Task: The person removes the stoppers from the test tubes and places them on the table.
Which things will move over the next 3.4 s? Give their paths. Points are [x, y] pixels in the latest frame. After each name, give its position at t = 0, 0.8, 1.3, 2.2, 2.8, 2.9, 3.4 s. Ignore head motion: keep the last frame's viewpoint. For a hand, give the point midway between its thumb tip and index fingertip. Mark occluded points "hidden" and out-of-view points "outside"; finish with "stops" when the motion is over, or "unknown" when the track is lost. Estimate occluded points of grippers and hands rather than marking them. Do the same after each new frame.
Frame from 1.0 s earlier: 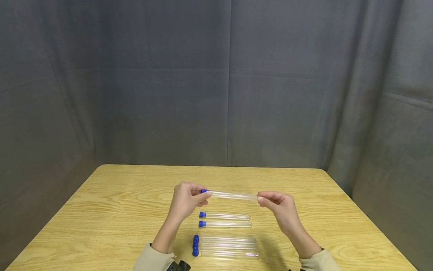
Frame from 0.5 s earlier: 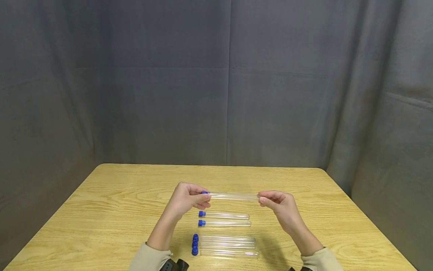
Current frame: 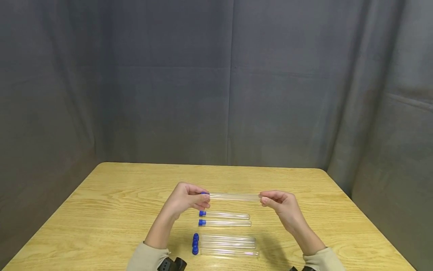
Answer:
clear test tube: [235, 197] [234, 196] [232, 200] [230, 210] [228, 218] [228, 219] [227, 225]
right hand: [259, 193] [258, 194] [256, 197] [252, 204] [250, 210] [249, 211] [248, 215]

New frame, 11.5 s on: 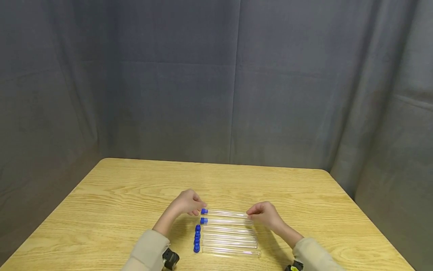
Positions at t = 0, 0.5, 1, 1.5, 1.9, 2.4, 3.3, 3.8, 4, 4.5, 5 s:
clear test tube: [229, 222] [229, 222] [229, 222] [229, 223] [228, 223] [229, 222] [230, 220] [231, 216] [232, 213] [233, 206] [234, 198]
blue stopper: [204, 221] [204, 221] [204, 221] [204, 221] [204, 222] [204, 221] [205, 218] [207, 214] [208, 210] [208, 204] [206, 195]
left hand: [207, 202] [207, 204] [206, 204] [206, 207] [206, 208] [207, 207] [205, 205] [206, 203] [207, 202] [208, 194] [208, 186]
right hand: [247, 211] [246, 215] [247, 218] [246, 218] [246, 219] [247, 219] [247, 217] [251, 212] [252, 209] [254, 201] [257, 195]

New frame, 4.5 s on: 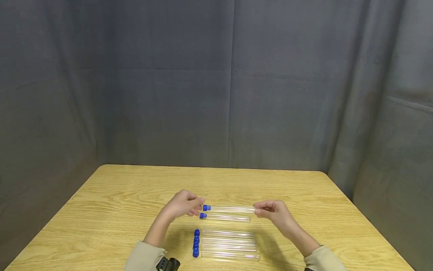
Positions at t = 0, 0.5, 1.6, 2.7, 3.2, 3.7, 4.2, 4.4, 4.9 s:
clear test tube: [231, 209] [232, 201] [232, 196] stops
blue stopper: [206, 208] [205, 199] [201, 194] [202, 194] [202, 192] [201, 192] stops
left hand: [206, 198] [206, 189] [210, 191] [210, 193] [210, 192] stops
right hand: [253, 204] [255, 198] stops

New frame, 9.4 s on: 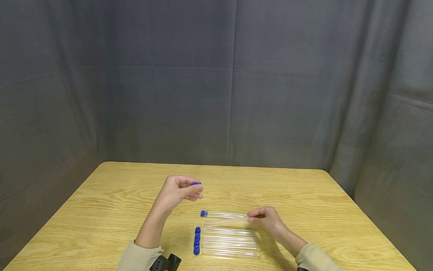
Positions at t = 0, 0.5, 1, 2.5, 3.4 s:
blue stopper: [196, 184] [196, 185] [197, 185] [198, 193] [198, 193]
right hand: [247, 213] [246, 217] stops

